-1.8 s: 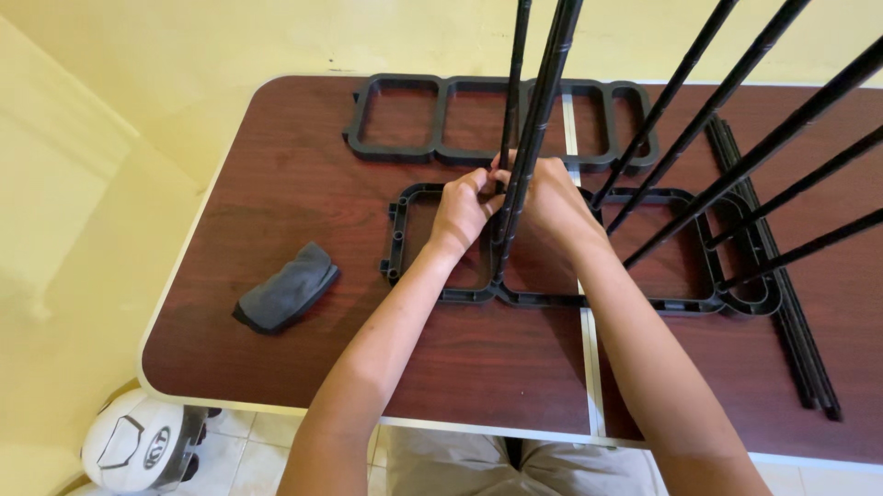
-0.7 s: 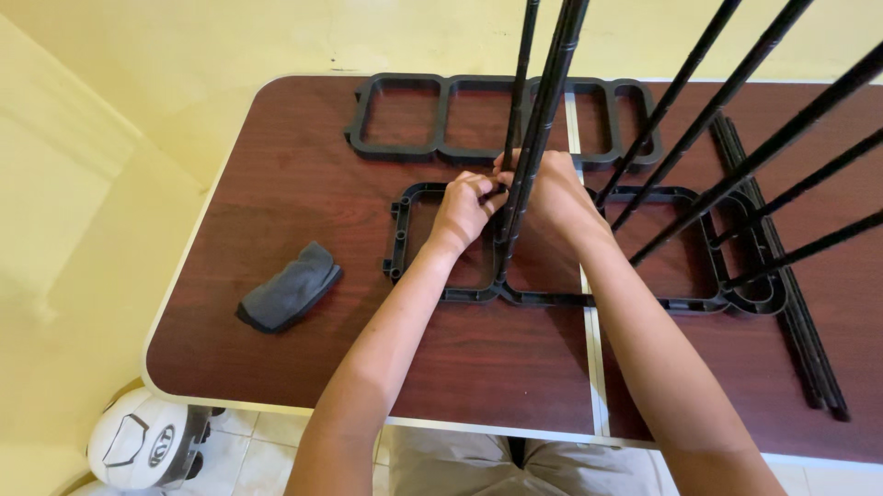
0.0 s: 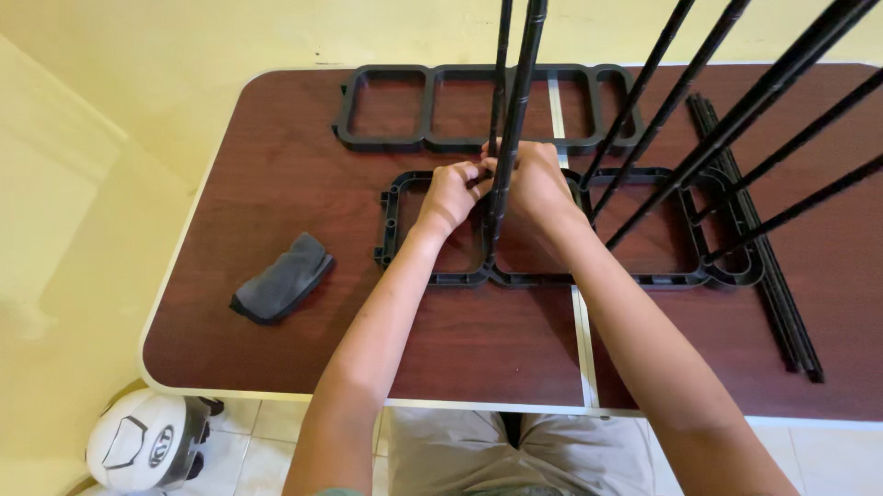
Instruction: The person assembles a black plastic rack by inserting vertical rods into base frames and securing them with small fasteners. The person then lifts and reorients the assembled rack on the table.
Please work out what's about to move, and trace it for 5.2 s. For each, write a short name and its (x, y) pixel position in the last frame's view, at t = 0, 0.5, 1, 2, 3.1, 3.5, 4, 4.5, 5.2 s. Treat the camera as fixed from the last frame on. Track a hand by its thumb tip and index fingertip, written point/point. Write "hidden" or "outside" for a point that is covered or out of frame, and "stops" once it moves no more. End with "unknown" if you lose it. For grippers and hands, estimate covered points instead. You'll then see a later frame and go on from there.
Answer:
black plastic rod: (499, 76) (506, 94) stops
black plastic rod: hidden hidden hidden (797, 230) outside outside outside (842, 96) (458, 104)
left hand: (492, 182)/(488, 168) (460, 142)/(473, 135) (608, 274)/(610, 272) (836, 344)/(851, 312) outside outside (819, 350)/(861, 308) (641, 351)/(657, 306) (436, 320)/(423, 281)
right hand: (491, 163)/(492, 162) (563, 245)/(561, 215) (701, 296)/(698, 282) (854, 328)/(858, 317) outside (833, 392)/(842, 377) (731, 365)/(752, 343) (605, 354)/(613, 333) (427, 346)/(422, 316)

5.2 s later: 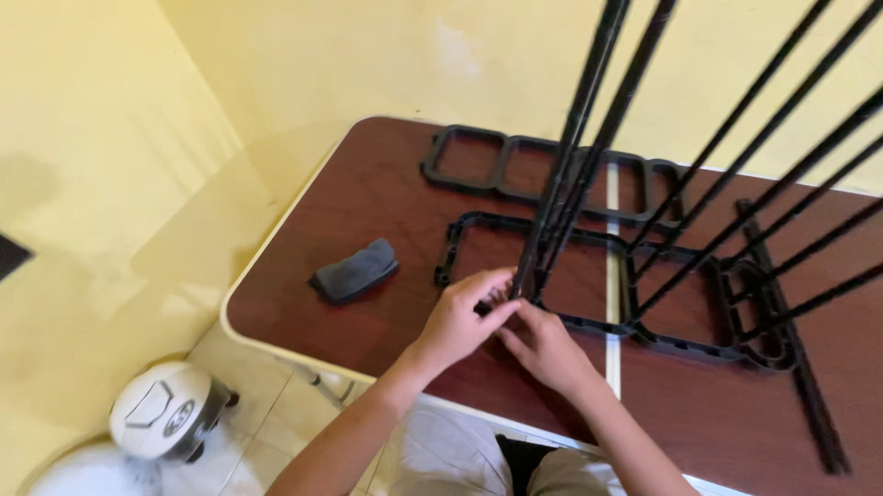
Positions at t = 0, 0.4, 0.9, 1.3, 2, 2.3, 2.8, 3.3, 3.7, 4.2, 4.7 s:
black plastic rod: (568, 145) (486, 166) (508, 170) (500, 158) (492, 152) (466, 155) (474, 139) (466, 149) (474, 163) (473, 169) (469, 162)
left hand: (517, 304)/(515, 269) (445, 260)/(451, 241) (442, 289)/(440, 267) (443, 257)/(453, 250) (440, 238)/(446, 231) (445, 228)/(449, 219) (464, 236)/(462, 220) (465, 240)/(456, 229) (468, 246)/(467, 235) (465, 252)/(469, 243) (465, 254)/(464, 246)
right hand: (498, 332)/(499, 306) (469, 296)/(456, 278) (481, 271)/(466, 255) (470, 236)/(461, 219) (462, 236)/(450, 209) (459, 240)/(451, 218) (459, 247)/(454, 233) (468, 247)/(463, 214) (462, 213)/(459, 196) (462, 213)/(464, 207) (457, 216)/(458, 214)

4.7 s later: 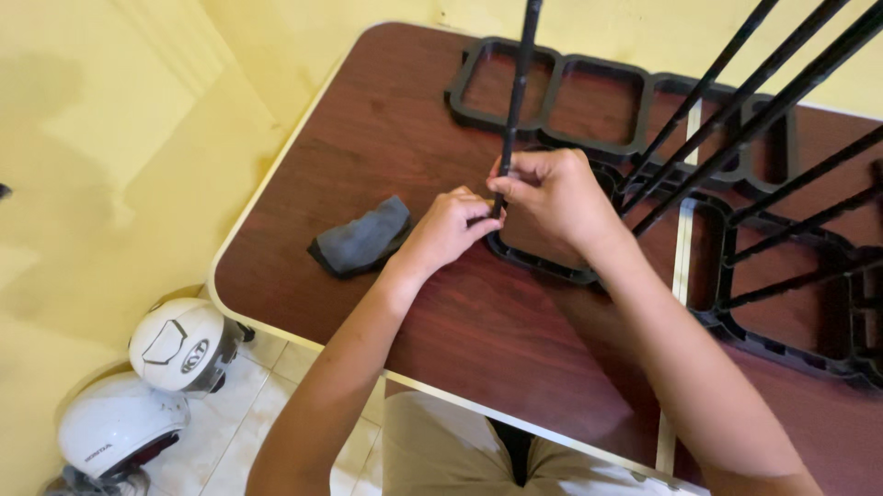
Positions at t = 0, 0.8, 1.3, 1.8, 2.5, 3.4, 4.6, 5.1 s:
black plastic rod: (516, 105) (521, 67) (527, 62) (530, 57) (523, 80) (522, 101) (520, 96) (517, 104)
right hand: (495, 183)/(496, 179) (500, 183)/(495, 179) (498, 183)/(494, 185) (499, 182)/(496, 183) (501, 204)/(498, 190) (497, 216)/(495, 202) (498, 209)/(498, 199) (493, 220)/(493, 206)

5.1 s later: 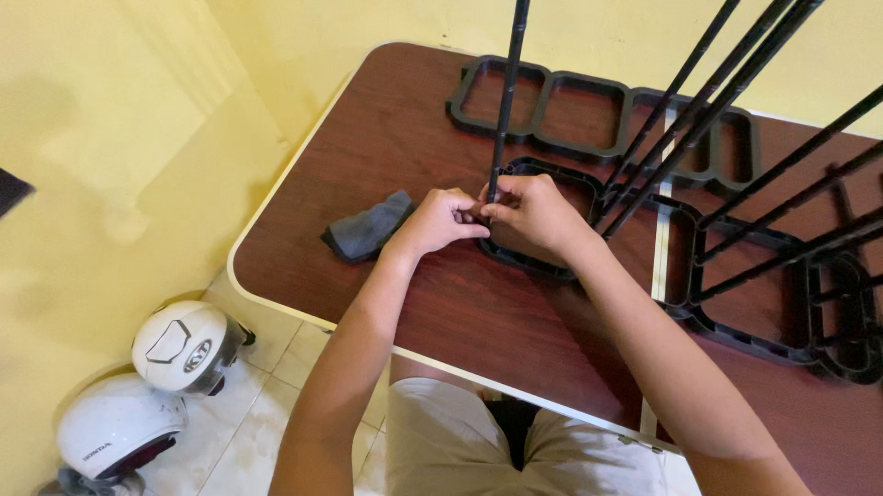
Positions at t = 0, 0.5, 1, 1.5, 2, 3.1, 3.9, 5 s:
black plastic rod: (506, 105) (512, 116) (488, 120) (472, 132) (466, 130) (469, 107) (441, 31) (441, 31)
left hand: (487, 234)/(480, 220) (476, 225)/(490, 214) (472, 253)/(477, 225) (461, 240)/(460, 223) (463, 241)/(454, 233) (468, 225)/(463, 209) outside outside
right hand: (487, 211)/(487, 199) (488, 213)/(489, 202) (474, 208)/(472, 172) (466, 201)/(463, 191) (460, 203)/(458, 196) (469, 220)/(474, 184) outside outside

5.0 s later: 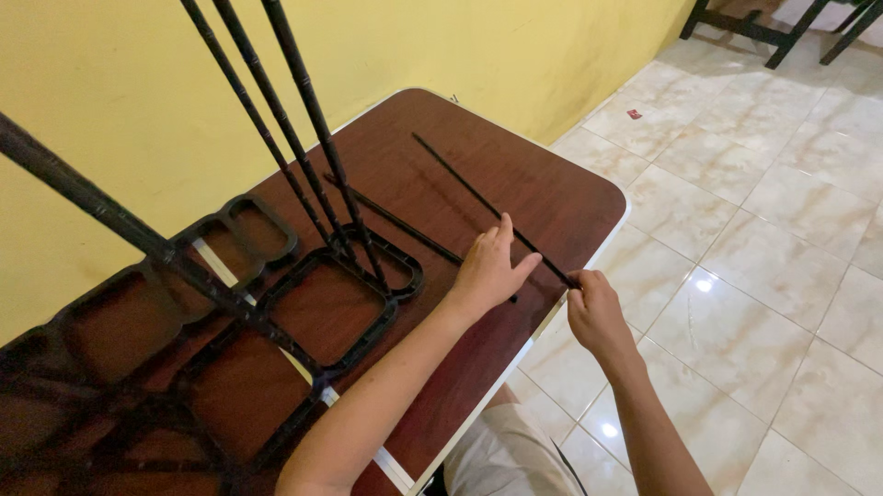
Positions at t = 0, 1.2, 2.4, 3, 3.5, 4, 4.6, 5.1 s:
black plastic rod: (493, 209) (290, 211) outside outside outside outside outside outside
left hand: (537, 259)/(505, 217) (379, 398)/(344, 349) outside outside outside outside outside outside
right hand: (577, 286)/(568, 278) (392, 397)/(386, 378) outside outside outside outside outside outside

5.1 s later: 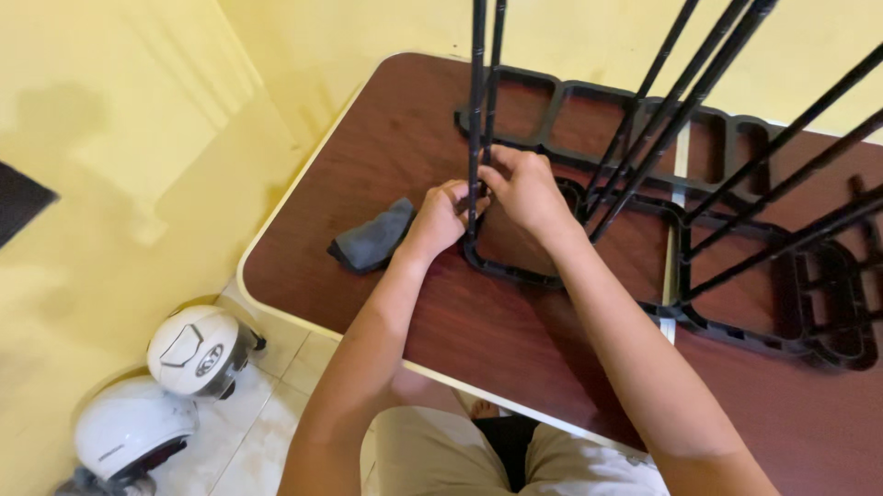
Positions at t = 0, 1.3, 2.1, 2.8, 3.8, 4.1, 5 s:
black plastic rod: (493, 90) (493, 111) (499, 104) (504, 123) (499, 119) (516, 131) (516, 131)
left hand: (486, 207)/(484, 196) (484, 214)/(482, 201) (481, 208)/(490, 200) (486, 209)/(489, 202) (477, 203)/(483, 189) (453, 198)/(452, 197) outside
right hand: (480, 168)/(479, 151) (480, 176)/(477, 163) (477, 194)/(493, 176) (485, 194)/(490, 183) (495, 208)/(502, 174) (569, 270)/(575, 245) outside

